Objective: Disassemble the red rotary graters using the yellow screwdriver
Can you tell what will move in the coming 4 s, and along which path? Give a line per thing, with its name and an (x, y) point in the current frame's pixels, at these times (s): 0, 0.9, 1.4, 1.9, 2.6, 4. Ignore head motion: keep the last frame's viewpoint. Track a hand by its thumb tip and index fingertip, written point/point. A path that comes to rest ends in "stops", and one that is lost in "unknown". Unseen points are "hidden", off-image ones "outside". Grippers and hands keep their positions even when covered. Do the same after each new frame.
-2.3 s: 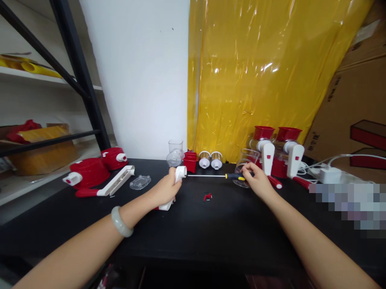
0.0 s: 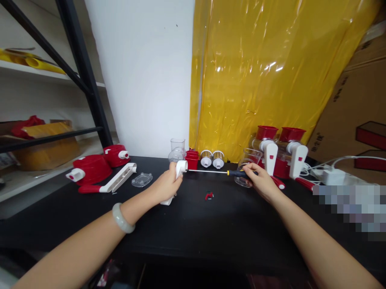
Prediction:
right hand: (243, 167)/(244, 172) (249, 162)/(244, 175) (242, 167)/(244, 175) (242, 168)/(244, 172) (246, 166)/(246, 171) (241, 170)/(242, 168)

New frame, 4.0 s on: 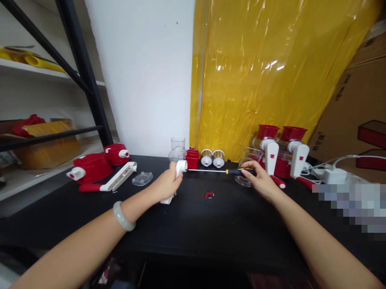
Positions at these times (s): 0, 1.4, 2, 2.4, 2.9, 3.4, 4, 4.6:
left hand: (183, 175)/(180, 171) (185, 157)/(186, 167) stops
right hand: (242, 169)/(243, 167) (247, 161)/(248, 171) (244, 162)/(246, 171) (243, 163)/(246, 168) (245, 163)/(247, 163) (248, 161)/(248, 164) (244, 162)/(247, 166) (246, 166)/(248, 163)

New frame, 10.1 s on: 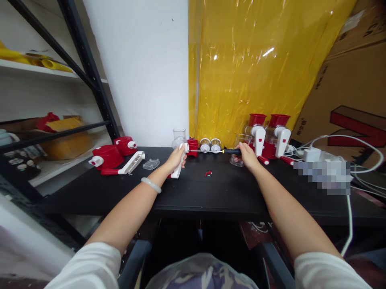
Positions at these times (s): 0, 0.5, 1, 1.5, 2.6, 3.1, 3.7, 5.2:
right hand: (237, 143)/(237, 148) (235, 147)/(237, 148) (236, 143)/(236, 150) (234, 146)/(238, 146) (235, 148)/(237, 146) (235, 145)/(237, 149) (237, 144)/(238, 147) (234, 150)/(239, 146)

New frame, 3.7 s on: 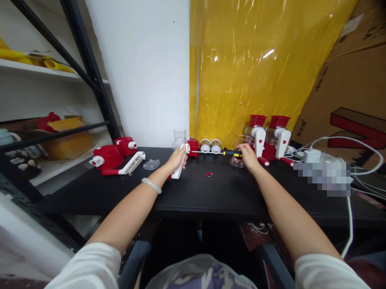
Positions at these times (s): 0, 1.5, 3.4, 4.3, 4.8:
right hand: (237, 145)/(238, 148) (234, 151)/(239, 147) (247, 140)/(242, 147) (240, 144)/(242, 147) (242, 145)/(245, 144)

